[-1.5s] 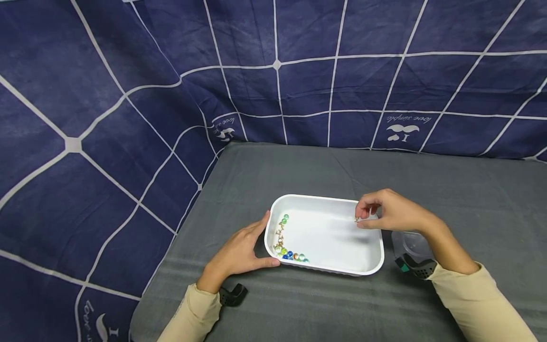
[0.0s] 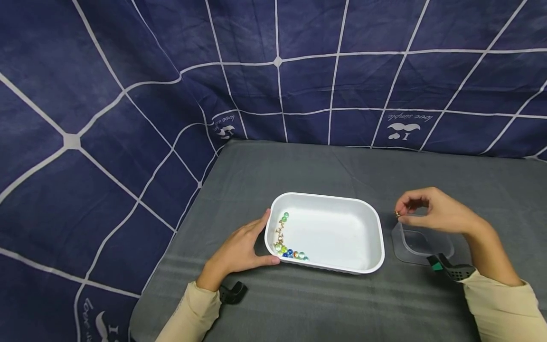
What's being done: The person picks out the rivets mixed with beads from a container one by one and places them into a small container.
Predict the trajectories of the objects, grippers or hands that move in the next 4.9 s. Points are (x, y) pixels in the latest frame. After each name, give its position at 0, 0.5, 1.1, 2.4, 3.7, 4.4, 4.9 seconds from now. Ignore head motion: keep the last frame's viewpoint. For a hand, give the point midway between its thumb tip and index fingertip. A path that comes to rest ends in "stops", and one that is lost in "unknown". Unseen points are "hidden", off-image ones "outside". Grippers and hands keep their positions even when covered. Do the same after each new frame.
small gold rivet: (397, 215) (412, 212) hidden hidden hidden hidden hidden
right hand: (401, 220) (415, 218) (427, 218) unknown

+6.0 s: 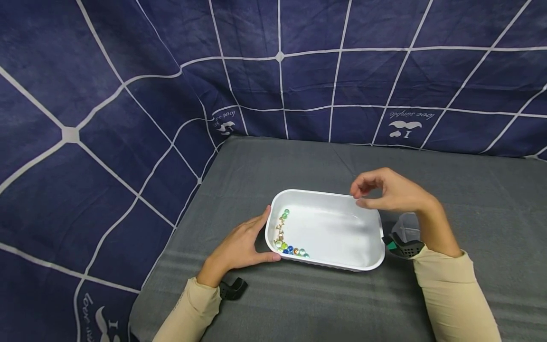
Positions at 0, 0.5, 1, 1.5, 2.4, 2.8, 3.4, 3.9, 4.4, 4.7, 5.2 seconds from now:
right hand: (355, 202) (343, 202) (334, 201) (323, 202) (300, 206) (290, 210) (283, 217) (282, 229) (281, 236) (280, 238) (280, 241)

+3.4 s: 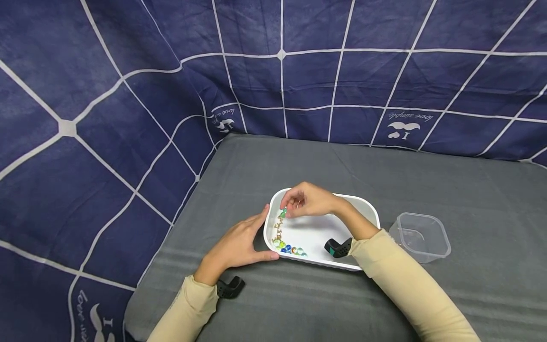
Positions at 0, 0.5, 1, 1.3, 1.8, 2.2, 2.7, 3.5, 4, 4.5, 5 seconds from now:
small gold rivet: hidden hidden hidden hidden (279, 234) (278, 235) (278, 235) (279, 228) (281, 224) (283, 217) (286, 210)
right hand: (282, 216) (280, 228) (279, 235) (279, 237) (278, 240) (278, 240) (278, 240) (280, 234) (281, 229) (283, 220) (285, 213)

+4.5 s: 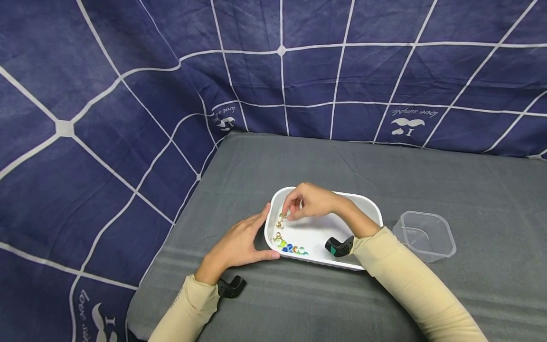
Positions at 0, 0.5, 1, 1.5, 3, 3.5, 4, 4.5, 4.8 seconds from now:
small gold rivet: (284, 216) (287, 209) (289, 206) (292, 207) (332, 204) (350, 203) (373, 203) (391, 201) (401, 200)
right hand: (284, 220) (286, 212) (287, 209) (291, 210) (332, 208) (350, 207) (373, 208) (392, 206) (403, 205)

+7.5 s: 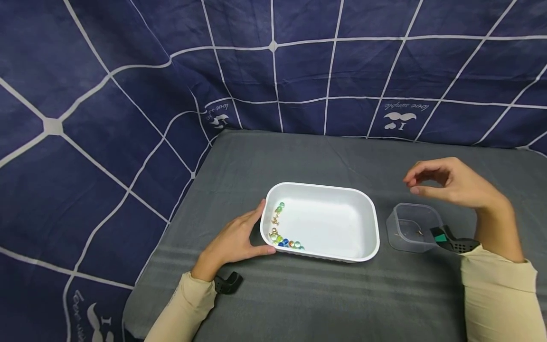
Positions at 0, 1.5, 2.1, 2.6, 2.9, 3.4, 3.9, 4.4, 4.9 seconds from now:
right hand: (412, 190) (350, 183) (323, 182) (307, 183) (298, 183) (289, 187) (280, 197) (278, 210) (275, 217)

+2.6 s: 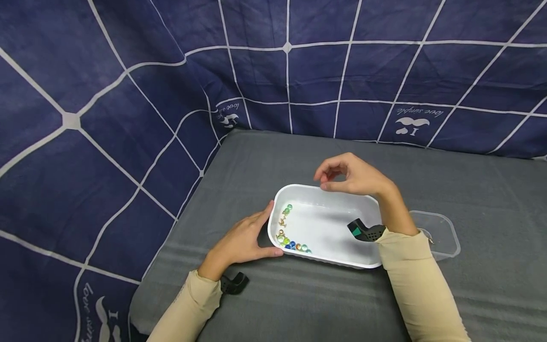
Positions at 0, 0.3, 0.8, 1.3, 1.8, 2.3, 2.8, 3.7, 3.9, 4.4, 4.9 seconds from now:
right hand: (317, 186) (309, 186) (299, 189) (289, 199) (286, 212) (283, 219) (283, 218) (284, 218) (283, 218) (286, 216) (289, 214)

